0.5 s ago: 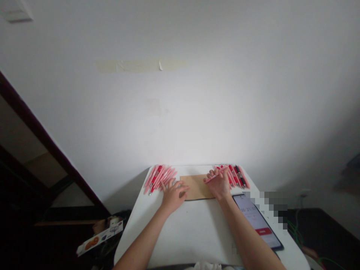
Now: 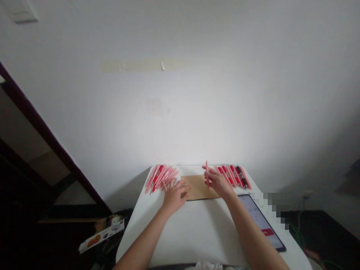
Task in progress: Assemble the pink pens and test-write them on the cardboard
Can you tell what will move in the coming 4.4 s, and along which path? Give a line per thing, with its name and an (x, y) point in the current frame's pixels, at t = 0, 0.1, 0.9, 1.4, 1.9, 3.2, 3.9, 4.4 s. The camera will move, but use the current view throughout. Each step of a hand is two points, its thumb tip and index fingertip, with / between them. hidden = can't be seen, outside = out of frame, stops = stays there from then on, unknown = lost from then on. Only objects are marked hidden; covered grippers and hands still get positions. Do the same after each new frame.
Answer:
pink pen: (208, 175) (210, 173) hidden hidden (247, 178) stops
folded brown cardboard: (200, 187) (200, 187) (200, 187) (200, 187) (200, 179) (200, 172) stops
left hand: (188, 193)/(191, 188) (188, 194)/(191, 187) (187, 194)/(191, 188) (188, 194)/(191, 187) (191, 189)/(192, 180) (178, 183)/(173, 174) (170, 180)/(169, 177) (171, 182)/(171, 179)
right hand: (207, 173)/(204, 169) (208, 172)/(206, 168) (240, 173)/(239, 173) (239, 172)/(240, 172) (219, 171)/(220, 169) (220, 189)/(224, 180) (208, 181)/(209, 175) (207, 183)/(206, 178)

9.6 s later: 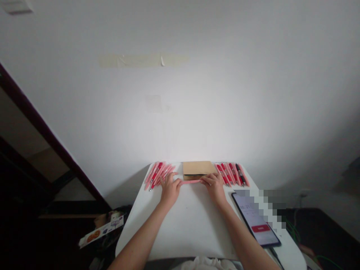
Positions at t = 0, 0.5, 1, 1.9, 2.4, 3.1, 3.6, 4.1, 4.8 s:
pink pen barrel: (195, 181) (195, 181) (196, 181) (197, 180) (200, 177) stops
pink pen tip section: (184, 182) (184, 182) (184, 182) (182, 180) (179, 179) (178, 182) (176, 181) stops
white pen refill: hidden hidden hidden (190, 180) (188, 177) (188, 182) (186, 180) (177, 176) (174, 175)
left hand: (181, 183)/(182, 183) (182, 184)/(182, 182) (182, 183)/(182, 181) (178, 181)/(179, 181) (174, 179)/(177, 180) (173, 182)/(174, 181) (171, 182)/(172, 182) (173, 184)/(172, 186) (175, 184)/(173, 185)
right hand: (202, 179)/(199, 180) (202, 178)/(199, 179) (202, 179)/(199, 179) (203, 178)/(200, 178) (205, 176)/(203, 176) stops

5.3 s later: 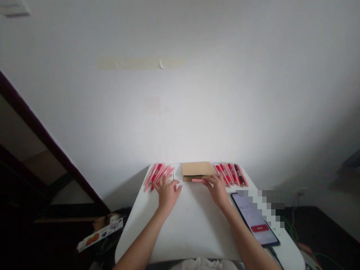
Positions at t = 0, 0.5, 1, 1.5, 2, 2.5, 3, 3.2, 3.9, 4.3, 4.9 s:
pink pen barrel: (199, 181) (194, 189) (193, 189) (194, 188) (196, 186) (196, 185) (197, 186) (198, 186) (200, 191) (202, 191) (195, 190)
small pink clicker piece: hidden hidden hidden hidden (186, 187) (190, 193) (190, 194) (189, 193) (186, 191) stops
left hand: (179, 187)/(178, 184) (185, 190)/(186, 187) (185, 191)/(187, 189) (185, 190)/(185, 190) (184, 188)/(183, 191) (187, 192)/(185, 190) (194, 195)/(192, 195) (191, 194)/(190, 194) (187, 191)/(186, 192) stops
right hand: (203, 180)/(201, 180) (199, 188)/(197, 186) (199, 188)/(196, 186) (201, 186)/(198, 184) (202, 183)/(201, 183) (200, 185)/(200, 184) (200, 186)/(200, 185) (200, 185)/(200, 185) (204, 188)/(199, 186) (201, 187)/(198, 186) (197, 192)/(194, 189)

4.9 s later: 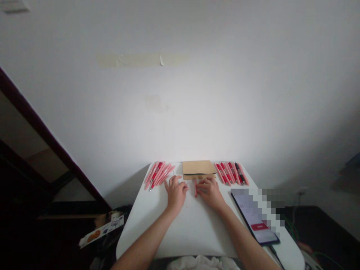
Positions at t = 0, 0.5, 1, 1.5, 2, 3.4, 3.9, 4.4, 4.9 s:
white pen refill: hidden hidden (175, 176) (175, 175) (183, 172) (194, 180) (196, 180) stops
left hand: (186, 188)/(187, 188) (186, 188)/(186, 187) (176, 183)/(174, 182) (175, 183)/(174, 186) (178, 181)/(177, 182) (181, 183)/(181, 182) (181, 182)/(180, 181) (178, 181)/(177, 181) (176, 182)/(175, 187)
right hand: (198, 190)/(195, 187) (198, 190)/(195, 186) (202, 188)/(199, 188) (202, 187)/(199, 188) (203, 184)/(199, 184) (207, 179)/(204, 179) stops

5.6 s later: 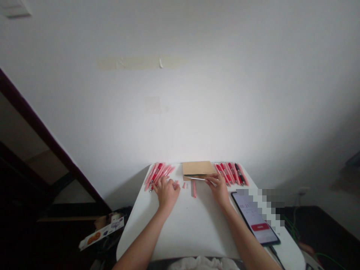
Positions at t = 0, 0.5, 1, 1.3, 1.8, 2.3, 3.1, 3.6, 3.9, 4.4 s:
white pen refill: (196, 178) (194, 183) (194, 182) (195, 181) (197, 181) (196, 181) (193, 186) (193, 184) (191, 185) (179, 183)
left hand: (176, 184)/(174, 186) (184, 185)/(184, 183) (181, 185)/(182, 186) (180, 186)/(180, 188) (179, 186)/(179, 188) (179, 186)/(180, 188) (186, 188)/(186, 186) (184, 187)/(184, 186) (182, 188)/(182, 188) (176, 190)/(176, 192)
right hand: (207, 179)/(205, 179) (205, 182)/(203, 182) (205, 181)/(203, 181) (206, 181)/(204, 181) (206, 180)/(204, 180) (206, 180)/(204, 181) (202, 184)/(199, 184) (203, 183)/(201, 182) stops

